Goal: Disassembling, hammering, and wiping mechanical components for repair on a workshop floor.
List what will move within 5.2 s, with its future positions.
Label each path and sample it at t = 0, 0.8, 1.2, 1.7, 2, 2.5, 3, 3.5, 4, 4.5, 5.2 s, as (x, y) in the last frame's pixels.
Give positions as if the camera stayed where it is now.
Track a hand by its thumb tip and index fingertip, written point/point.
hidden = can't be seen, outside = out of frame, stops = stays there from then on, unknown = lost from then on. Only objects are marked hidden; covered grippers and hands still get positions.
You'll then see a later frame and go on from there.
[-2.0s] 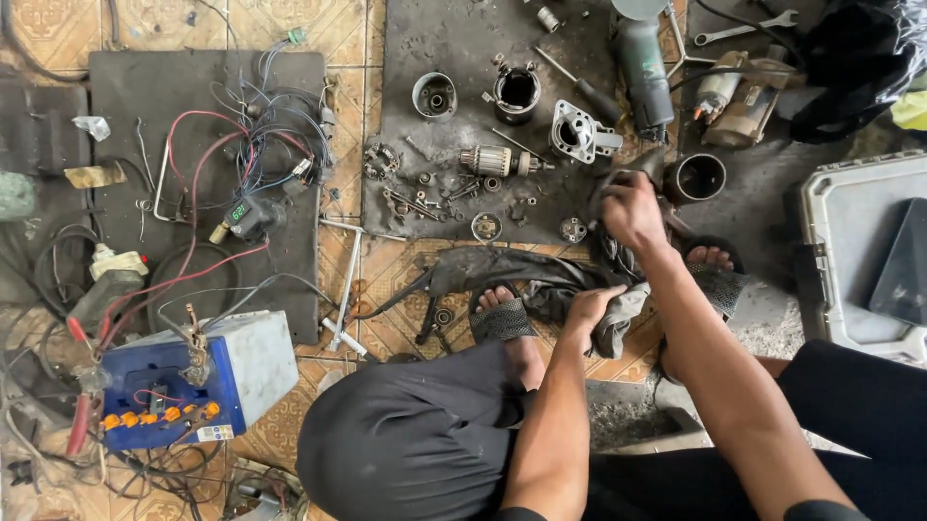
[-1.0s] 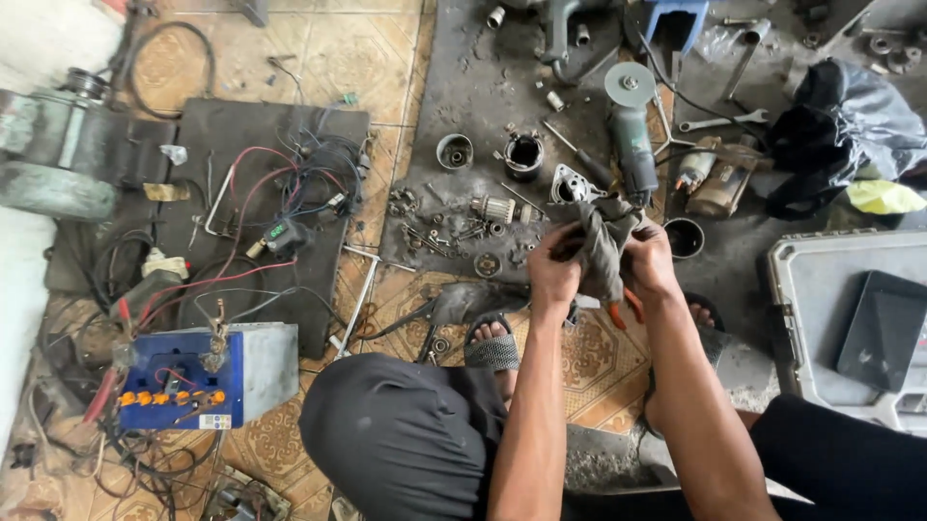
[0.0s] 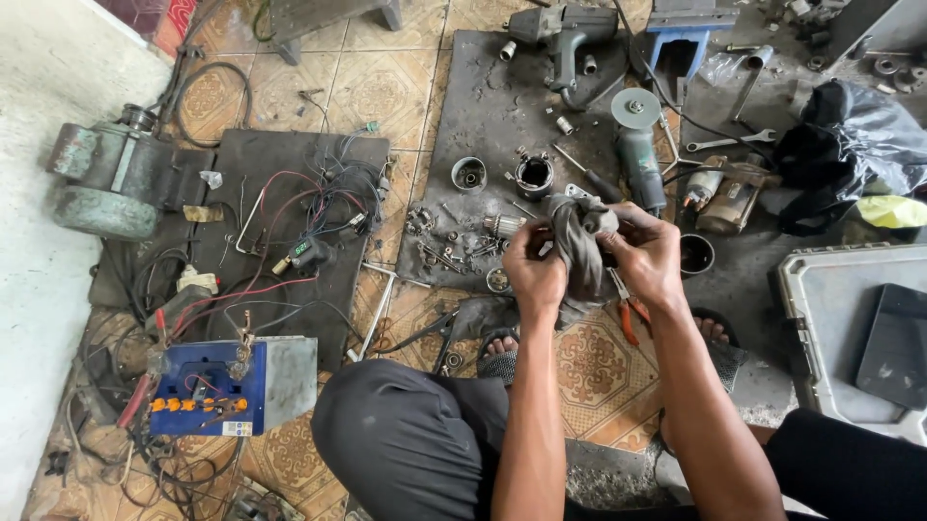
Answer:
dirty grey rag: (579, 246) (580, 249) (594, 245) (599, 247) (599, 251) (604, 250) (608, 253) (611, 258) (614, 257) (611, 260) (606, 253)
left hand: (569, 230)/(556, 219) (553, 225)/(553, 220) (582, 227)/(576, 218) (576, 226)/(572, 221) (579, 227)/(579, 222) (584, 230)/(581, 224) (603, 231)/(599, 222) (590, 228)/(586, 222) (598, 228)/(597, 212) (591, 237)/(581, 219) (567, 235)/(570, 226)
right hand: (594, 232)/(597, 215) (609, 222)/(603, 209) (606, 219)/(614, 211) (622, 231)/(619, 212) (594, 229)/(610, 247) (598, 222)/(608, 234) (614, 223)/(634, 233) (617, 240)/(628, 226) (624, 226)/(639, 236) (637, 228)/(642, 229) (621, 219)/(629, 231)

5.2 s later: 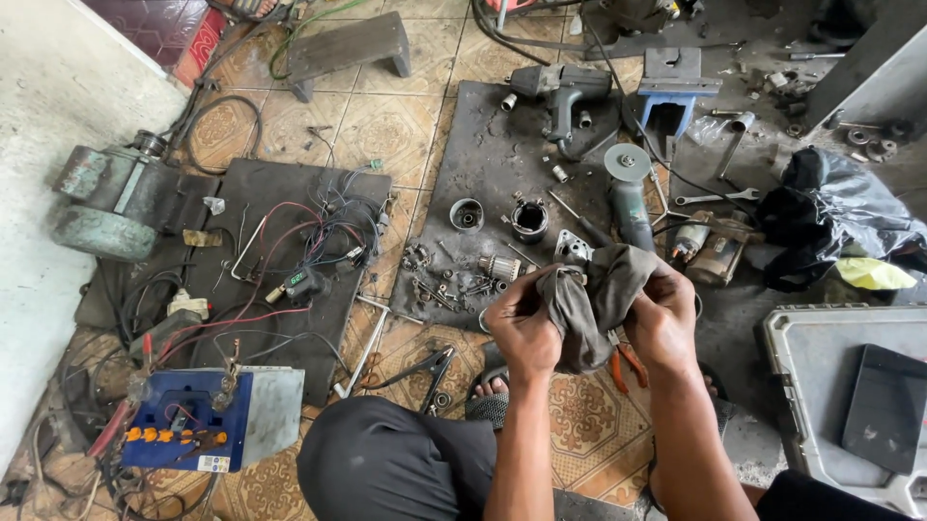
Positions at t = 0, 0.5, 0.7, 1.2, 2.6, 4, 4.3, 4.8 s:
left hand: (558, 284)/(560, 276) (567, 283)/(564, 272) (580, 280)/(572, 264) (566, 281)/(565, 274) (566, 274)/(562, 273) (581, 283)/(574, 275) stops
right hand: (609, 272)/(616, 284) (601, 276)/(615, 294) (600, 280)/(619, 300) (606, 272)/(614, 289) (593, 276)/(595, 289) (594, 283)/(615, 308) (587, 293)/(596, 284) (579, 291)/(589, 288)

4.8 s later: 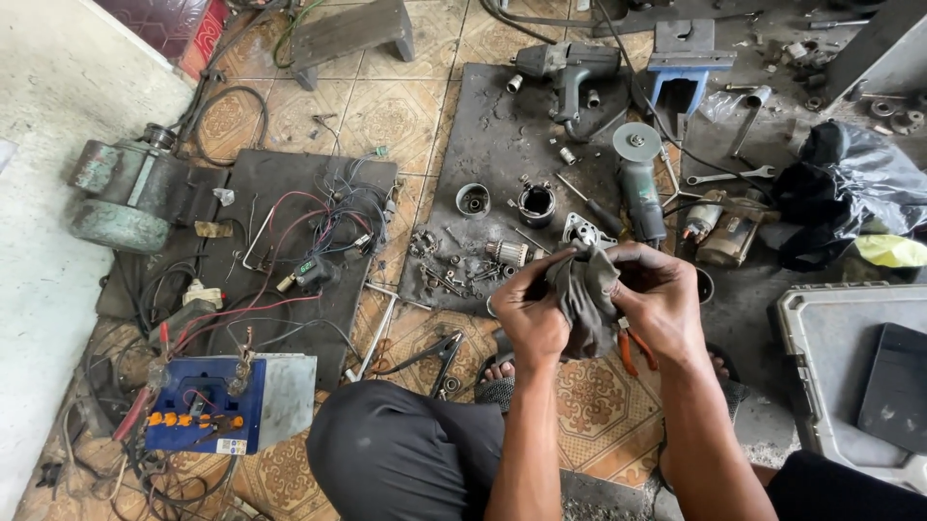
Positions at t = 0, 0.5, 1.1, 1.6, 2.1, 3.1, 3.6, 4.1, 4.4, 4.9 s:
dirty grey rag: (585, 297) (584, 296) (610, 403) (594, 406) (600, 411) (605, 419) (604, 407) (663, 351) (668, 357) (672, 352)
round black solenoid cap with metal face: hidden hidden (576, 317) (576, 317) (571, 316) (620, 313) (610, 322) (605, 333) stops
left hand: (581, 263)/(575, 257) (569, 271)/(569, 255) (601, 390)/(605, 388) (541, 343)/(531, 334) (585, 322)/(553, 292) (605, 355)/(598, 234) (592, 368)/(584, 245) (584, 369)/(577, 266) (573, 371)/(565, 269) (586, 371)/(571, 271)
right hand: (583, 273)/(592, 270) (604, 264)/(605, 256) (627, 350)/(626, 352) (634, 373)/(619, 361) (626, 368)/(617, 364) (608, 344)/(608, 331) (642, 325)/(637, 313) (706, 361)/(694, 339) (748, 374)/(738, 359) (713, 372)/(736, 350)

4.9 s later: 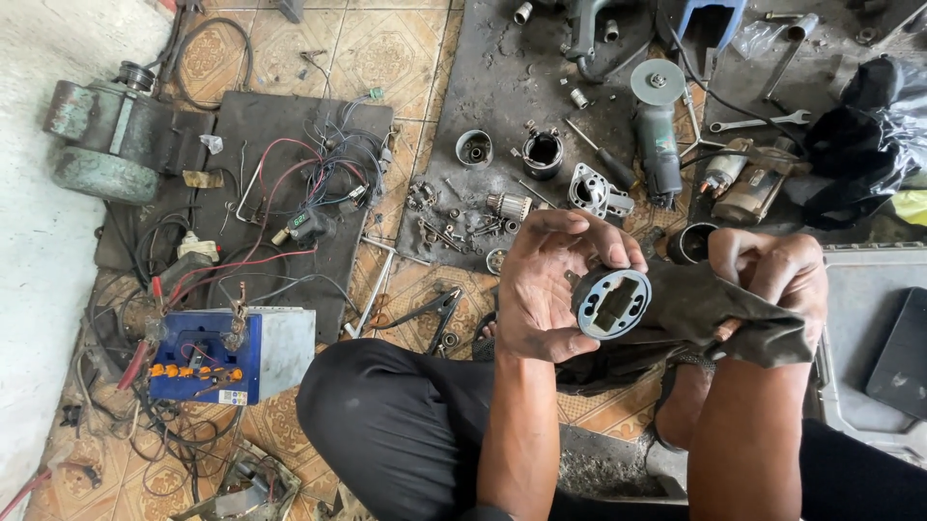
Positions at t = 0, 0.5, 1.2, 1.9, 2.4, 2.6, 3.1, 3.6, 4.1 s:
dirty grey rag: (688, 318) (692, 311) (684, 312) (615, 302) (616, 271) (631, 253) (638, 249) (638, 239) (644, 239)
round black solenoid cap with metal face: (611, 302) (619, 300) (618, 297) (586, 222) (614, 204) (619, 201) stops
left hand: (591, 342)/(580, 228) (598, 341)/(587, 231) (605, 343)/(583, 240) (570, 241)/(569, 192) (625, 225)/(612, 182) (633, 228)/(612, 177) (633, 229)/(616, 178) (646, 226)/(641, 186) (661, 235)/(624, 164)
right hand: (732, 341)/(762, 318) (736, 338)/(747, 311) (731, 338)/(727, 311) (675, 258)/(657, 239) (640, 202)/(633, 207) (647, 200)/(642, 205) (657, 234)/(656, 238) (670, 245)/(671, 248) (679, 252)/(682, 256)

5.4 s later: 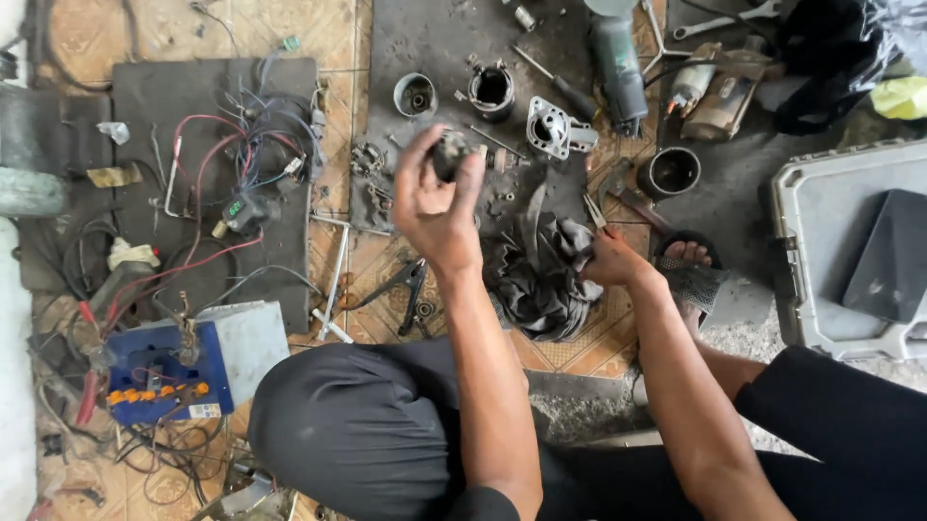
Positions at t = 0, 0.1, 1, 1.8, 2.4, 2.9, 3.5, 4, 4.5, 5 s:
round black solenoid cap with metal face: (452, 153) (434, 151) (447, 140) (493, 144) (525, 149) (556, 204) hidden hidden hidden hidden
small copper contact bolt: hidden hidden hidden (667, 167) (724, 193) (747, 217) (705, 250) (709, 280) (702, 277) (727, 311)
left hand: (477, 157)/(434, 128) (454, 151)/(412, 127) (466, 141)/(431, 121) (512, 153)/(482, 117) (539, 161)/(510, 122) (584, 213)/(561, 187) (710, 287)/(680, 222) (706, 292)/(715, 293) (690, 294)/(710, 299) (655, 332)/(716, 339)
right hand: (573, 280)/(588, 254) (572, 284)/(600, 245) (607, 166)/(607, 160) (678, 173)/(680, 166) (751, 193)/(730, 171) (770, 225)/(756, 198) (703, 268)/(739, 219) (736, 302)/(759, 253) (702, 292)/(751, 255) (731, 324)/(807, 289)

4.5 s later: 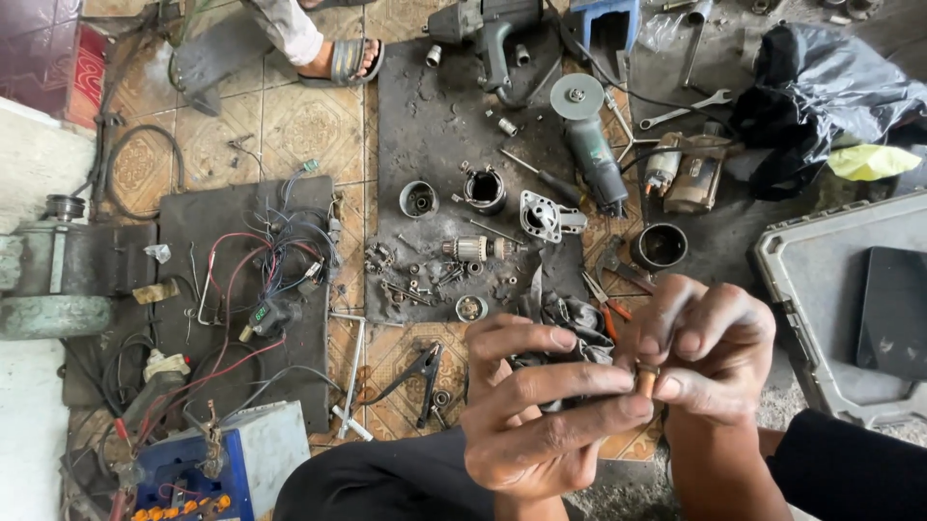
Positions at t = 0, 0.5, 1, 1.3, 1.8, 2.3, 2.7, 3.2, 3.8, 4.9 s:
small copper contact bolt: (646, 381) (670, 414) (671, 429) (670, 423) (541, 341) (511, 265) hidden hidden hidden hidden
left hand: (629, 403)/(645, 407) (600, 442)/(653, 446) (642, 443)/(649, 455) (653, 439)/(667, 456) (523, 350)/(507, 330) (506, 263)/(502, 260) (548, 257)/(529, 248) (571, 255)/(551, 214) (491, 242)/(533, 229) (478, 251)/(538, 231)
right hand: (657, 390)/(692, 354) (687, 420)/(742, 386) (683, 427)/(734, 380) (680, 427)/(726, 384) (696, 296)/(629, 275) (638, 276)/(629, 255) (575, 224)/(542, 231) (576, 242)/(543, 224) (523, 239)/(532, 226) (441, 329)/(487, 275)

